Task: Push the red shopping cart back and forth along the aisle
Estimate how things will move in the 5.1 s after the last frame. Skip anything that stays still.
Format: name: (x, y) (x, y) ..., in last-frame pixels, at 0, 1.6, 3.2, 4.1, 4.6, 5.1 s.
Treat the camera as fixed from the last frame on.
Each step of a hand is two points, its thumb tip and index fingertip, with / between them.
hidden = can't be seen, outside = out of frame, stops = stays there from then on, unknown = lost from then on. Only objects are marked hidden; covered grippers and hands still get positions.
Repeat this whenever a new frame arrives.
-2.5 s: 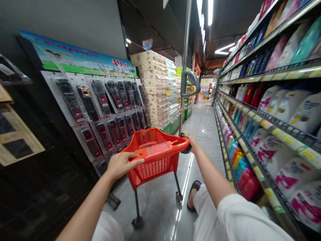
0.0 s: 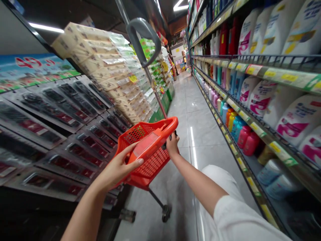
small red shopping cart: (146, 153) (152, 152) (156, 148) (156, 151) (154, 154) (153, 154)
dark gray and yellow cleaning cloth: (169, 139) hidden (173, 136) (156, 168) (143, 192) (167, 153)
left hand: (144, 159)/(140, 144) (150, 157)/(144, 142) (154, 153)/(148, 138) (158, 150)/(151, 139) (155, 153)/(149, 144) (158, 151)/(152, 142)

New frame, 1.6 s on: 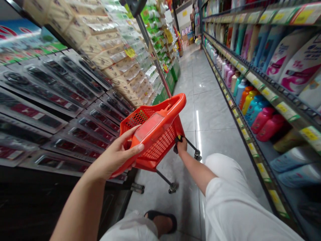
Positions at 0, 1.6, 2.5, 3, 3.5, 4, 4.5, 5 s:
small red shopping cart: (150, 139) (155, 134) (155, 137) (153, 141) (151, 142) (140, 148) (130, 154) (126, 164)
dark gray and yellow cleaning cloth: hidden (176, 119) (158, 152) (147, 174) (170, 138) (174, 121) (149, 148) (150, 157)
left hand: (148, 146)/(141, 128) (152, 141)/(146, 123) (157, 137)/(150, 123) (153, 141)/(148, 129) (156, 139)/(151, 127) unknown

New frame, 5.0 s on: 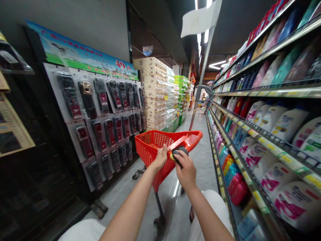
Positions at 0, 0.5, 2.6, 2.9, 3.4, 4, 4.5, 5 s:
small red shopping cart: (160, 154) (159, 155) (164, 177) (161, 177) (155, 175) (156, 172) (156, 172) (154, 174)
dark gray and yellow cleaning cloth: (178, 155) (187, 156) (170, 141) (167, 142) (158, 141) (168, 128) (137, 130) (137, 136)
left hand: (165, 144)/(175, 154) (174, 150)/(182, 155) (141, 163)/(141, 163) (140, 155)/(139, 154) (132, 160)/(132, 158) stops
right hand: (177, 162)/(172, 155) (186, 158)/(184, 154) (172, 146)/(169, 145) (167, 144)/(164, 141) (152, 144)/(149, 142) (168, 128)/(168, 126) (141, 131)/(137, 129) (138, 137)/(136, 135)

